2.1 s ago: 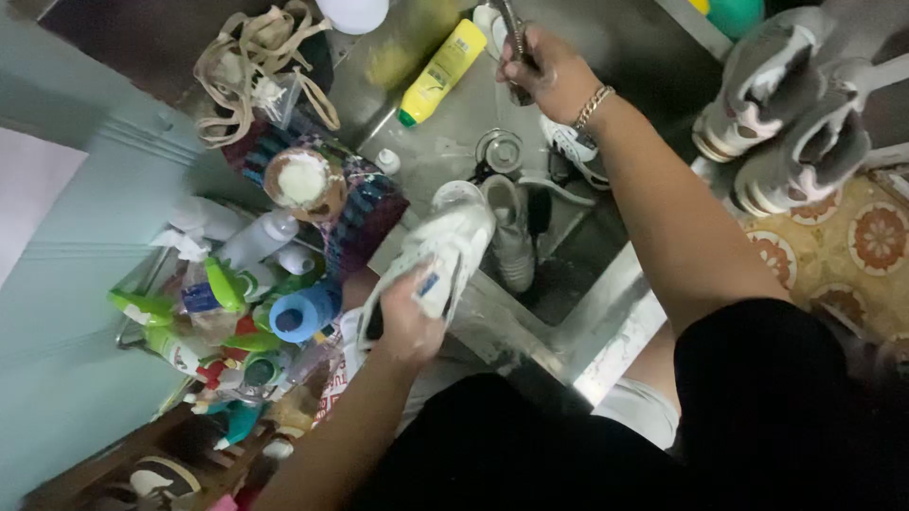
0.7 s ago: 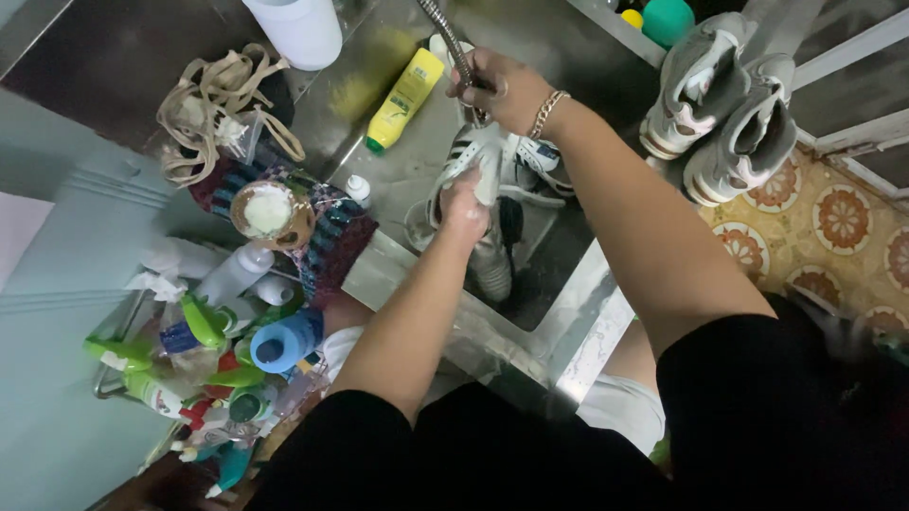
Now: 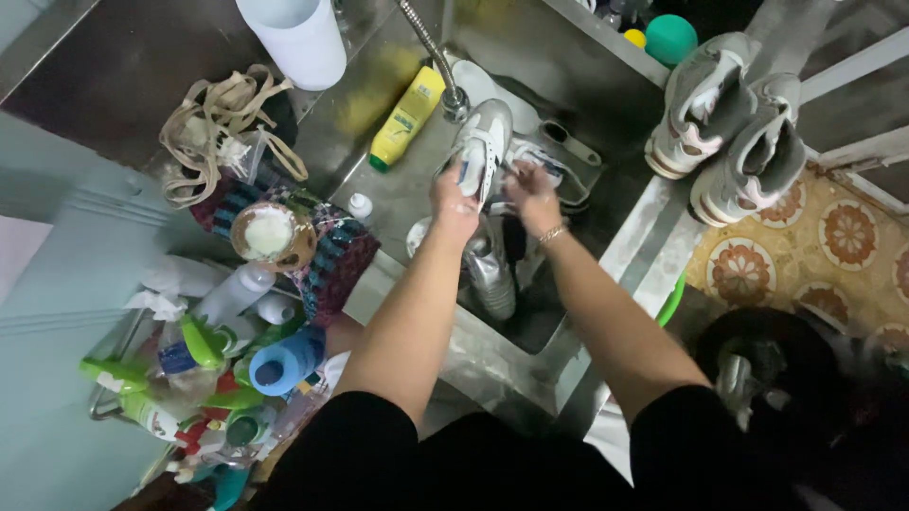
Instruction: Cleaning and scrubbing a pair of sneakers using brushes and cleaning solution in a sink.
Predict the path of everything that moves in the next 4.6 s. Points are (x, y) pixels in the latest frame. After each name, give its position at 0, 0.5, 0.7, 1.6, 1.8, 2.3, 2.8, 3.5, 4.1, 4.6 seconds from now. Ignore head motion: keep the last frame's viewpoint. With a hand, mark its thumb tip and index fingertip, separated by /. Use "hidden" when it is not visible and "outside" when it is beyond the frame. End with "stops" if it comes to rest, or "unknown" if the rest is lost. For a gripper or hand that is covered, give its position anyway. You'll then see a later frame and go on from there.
white sneaker with black stripes and gum sole: (481, 149) (465, 169) (456, 172) (466, 123) (467, 130) (472, 183) (520, 117) (567, 104) (489, 165) (436, 171)
left hand: (458, 158)/(467, 156) (428, 153)/(449, 145) (420, 137)/(438, 135) (428, 116)/(451, 124) (443, 129)/(470, 134) (452, 119)/(456, 120) (430, 96)/(423, 95) (427, 133)/(421, 126) (493, 251)/(461, 194) (433, 242)/(396, 200)
right hand: (508, 178)/(515, 162) (471, 153)/(450, 169) (460, 167)/(461, 155) (476, 150)/(489, 125) (474, 157)/(480, 119) (482, 201)/(469, 191) (515, 153)/(516, 152) (593, 136)/(585, 124) (498, 183)/(446, 174) (410, 206)/(408, 180)

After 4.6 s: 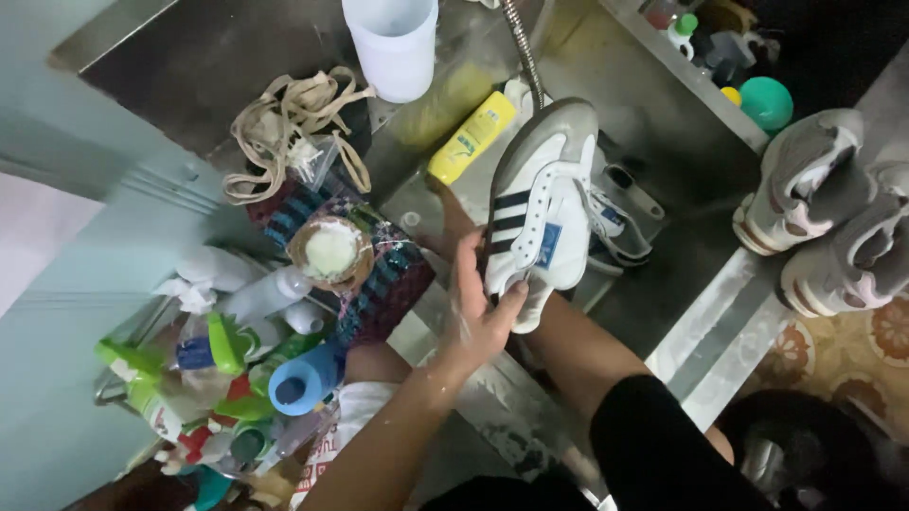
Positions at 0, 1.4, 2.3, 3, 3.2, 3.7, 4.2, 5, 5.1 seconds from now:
white sneaker with black stripes and gum sole: (541, 206) (576, 225) (572, 217) (575, 219) (581, 220) (538, 199) (514, 196) (516, 285) (506, 326)
small white squeeze bottle with nozzle: hidden (698, 209) (664, 192) (696, 186) (690, 189) (670, 170) (573, 178) (468, 186) (468, 186)
white scrub brush with blue bristles: (584, 252) (584, 252) (584, 252) (584, 252) (584, 252) (584, 252) (558, 239) (594, 300) (600, 312)
left hand: (524, 280)/(489, 226) (545, 283)/(531, 229) (543, 282)/(525, 227) (540, 280)/(530, 231) (542, 281)/(533, 232) (517, 276)/(508, 218) (496, 276)/(498, 238) (478, 366)/(478, 288) (472, 399)/(476, 319)
right hand: (480, 226)/(481, 197) (724, 246)/(737, 189) (695, 224)/(688, 165) (716, 223)/(732, 157) (715, 226)/(726, 161) (649, 190)/(690, 163) (571, 268)/(580, 244) (506, 274)/(510, 268) (510, 275)/(513, 269)

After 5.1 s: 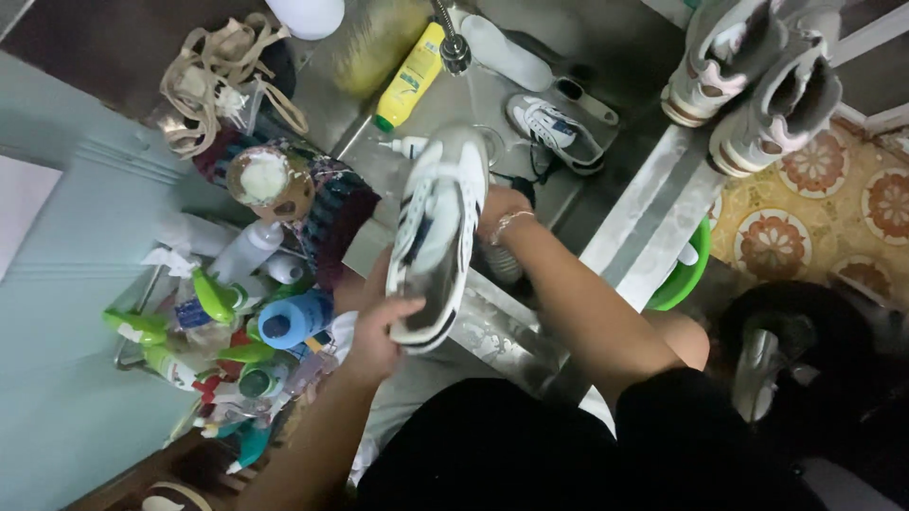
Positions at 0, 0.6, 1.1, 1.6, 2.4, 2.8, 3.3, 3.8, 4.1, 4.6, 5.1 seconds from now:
white sneaker with black stripes and gum sole: (438, 234) (523, 350) (544, 347) (531, 324) (533, 337) (533, 339) (529, 333) (528, 331) (520, 329) stops
white scrub brush with blue bristles: (548, 219) (587, 284) (631, 290) (589, 313) (614, 317) (618, 304) (620, 292) (640, 301) (628, 300) (634, 300) (641, 305)
left hand: (411, 302)/(412, 235) (499, 375)/(482, 330) (510, 385)/(514, 371) (537, 346)/(539, 328) (551, 354)/(531, 320) (556, 361)/(533, 317) (544, 367)/(529, 319) (535, 368)/(521, 314) (522, 371)/(526, 319) (526, 367)/(521, 316) (512, 347)/(523, 328)
right hand: (468, 208)/(472, 204) (557, 344)/(581, 312) (585, 330)/(602, 323) (560, 358)/(579, 337) (634, 338)/(630, 315) (629, 343)/(629, 320) (633, 337)/(626, 325) (637, 338)/(641, 315) (629, 345)/(624, 331) (635, 337)/(633, 327) (643, 339)/(646, 313)

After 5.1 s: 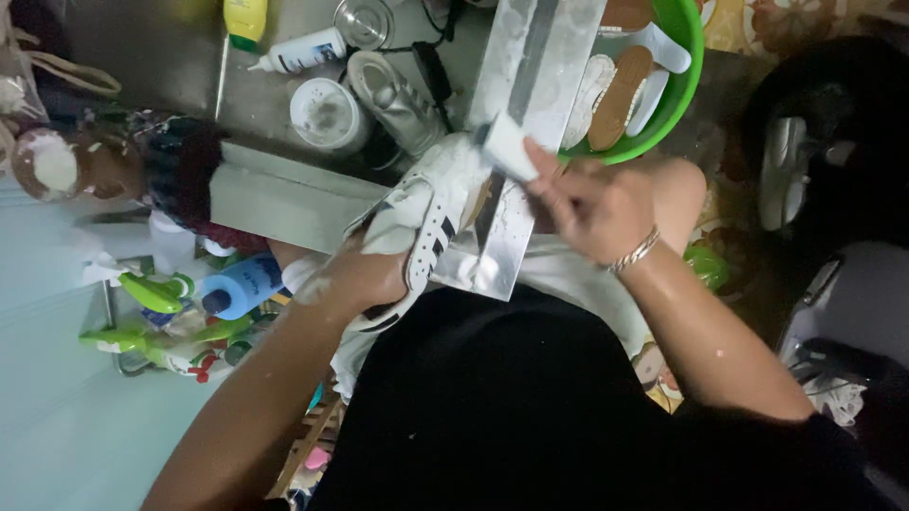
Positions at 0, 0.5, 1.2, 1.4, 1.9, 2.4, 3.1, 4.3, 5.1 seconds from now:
white sneaker with black stripes and gum sole: (422, 227) (411, 220) (413, 219) (408, 223) (413, 222) (418, 232) (444, 238) (430, 243) (462, 243)
white scrub brush with blue bristles: (508, 150) (487, 175) (473, 217) (484, 180) (511, 141) (508, 158) (527, 148) (517, 168) (542, 161)
left hand: (423, 256)/(432, 231) (413, 246)/(422, 226) (412, 243)/(421, 211) (409, 244)/(417, 208) (410, 247)/(419, 204) (421, 259)/(434, 225) (451, 256)/(448, 224) (448, 224)/(437, 206) (468, 239)/(465, 217)
right hand: (528, 192)/(522, 158) (524, 196)/(510, 166) (526, 217)/(499, 179) (520, 202)/(495, 171) (540, 186)/(525, 161) (535, 196)/(524, 164) (550, 181)/(549, 168) (545, 194)/(547, 175) (569, 189)/(565, 168)

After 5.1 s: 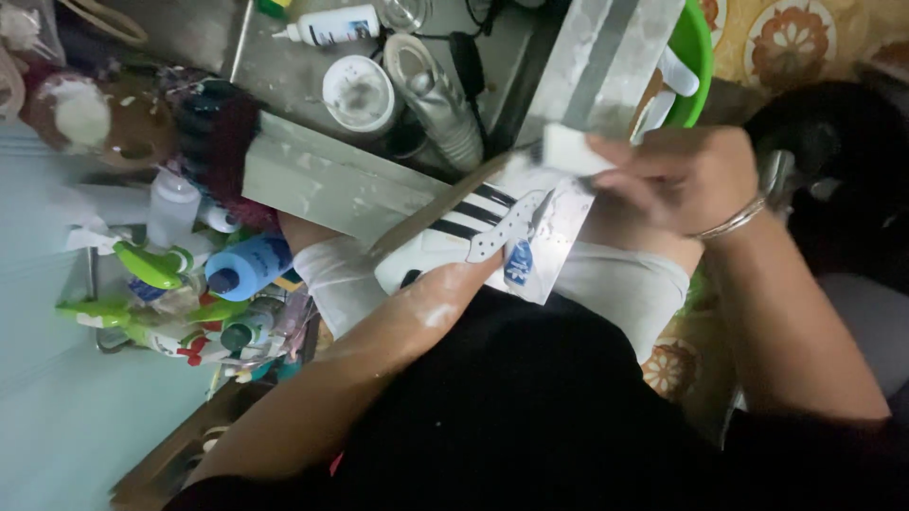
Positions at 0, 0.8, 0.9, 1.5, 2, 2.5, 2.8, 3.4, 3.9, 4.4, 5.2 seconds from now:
white sneaker with black stripes and gum sole: (469, 230) (472, 226) (469, 227) (462, 226) (460, 224) (456, 227) (461, 220) (460, 219) (462, 227) (464, 223) (464, 207)
white scrub brush with blue bristles: (571, 152) (509, 188) (545, 160) (533, 165) (517, 179) (552, 162) (523, 182) (516, 186) (547, 163) (573, 148) (591, 126)
left hand: (474, 226)/(474, 204) (471, 227)/(484, 204) (469, 226)/(478, 201) (485, 230)/(473, 210) (471, 229)/(479, 205) (475, 226)/(485, 202) (472, 229)/(477, 207) (470, 224)/(468, 208) (475, 228)/(474, 209) (479, 228)/(479, 205) (462, 218)/(455, 199)
right hand: (597, 182)/(593, 162) (547, 204)/(546, 169) (588, 186)/(587, 170) (575, 187)/(572, 167) (541, 201)/(543, 161) (566, 209)/(569, 185) (564, 210)/(572, 193) (552, 214)/(559, 192) (570, 197)/(585, 165) (583, 192)/(588, 158) (600, 168)/(606, 148)

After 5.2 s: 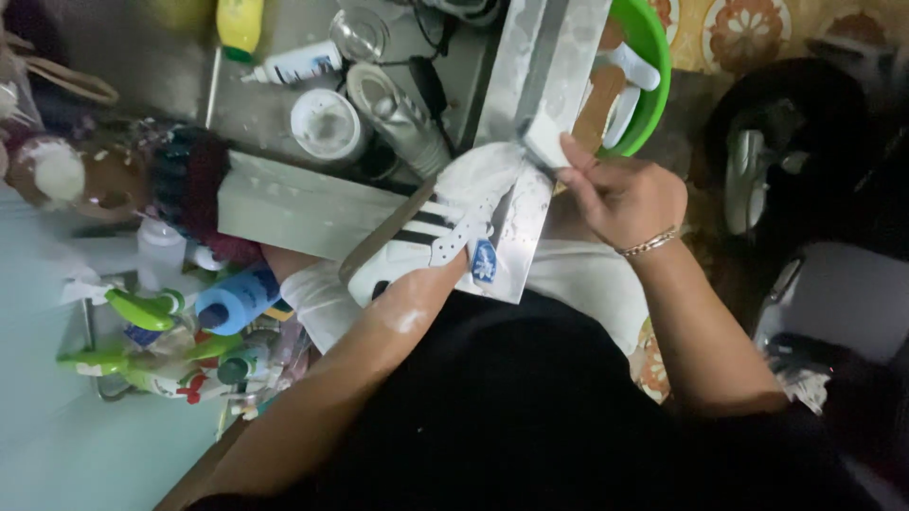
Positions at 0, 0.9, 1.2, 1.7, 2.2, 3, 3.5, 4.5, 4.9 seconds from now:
white sneaker with black stripes and gum sole: (440, 227) (418, 233) (422, 230) (426, 231) (413, 190) (362, 167) (225, 74) outside outside
white scrub brush with blue bristles: (544, 143) (478, 197) (466, 230) (464, 229) (513, 140) (417, 126) (418, 13) hidden hidden
black scrub brush: (428, 87) (428, 87) (428, 87) (428, 87) (428, 87) (428, 87) (428, 87) (470, 4) outside
left hand: (439, 238)/(431, 220) (443, 248)/(440, 218) (447, 248)/(442, 217) (449, 251)/(441, 218) (432, 234)/(426, 207) (262, 152)/(311, 129) (185, 105)/(228, 59) (164, 45)/(124, 4) (235, 13)/outside
right hand: (556, 180)/(561, 162) (497, 228)/(493, 191) (496, 245)/(484, 211) (499, 242)/(488, 217) (510, 191)/(520, 145) (414, 205)/(403, 180) (416, 46)/(416, 50) (494, 21)/(470, 33) outside

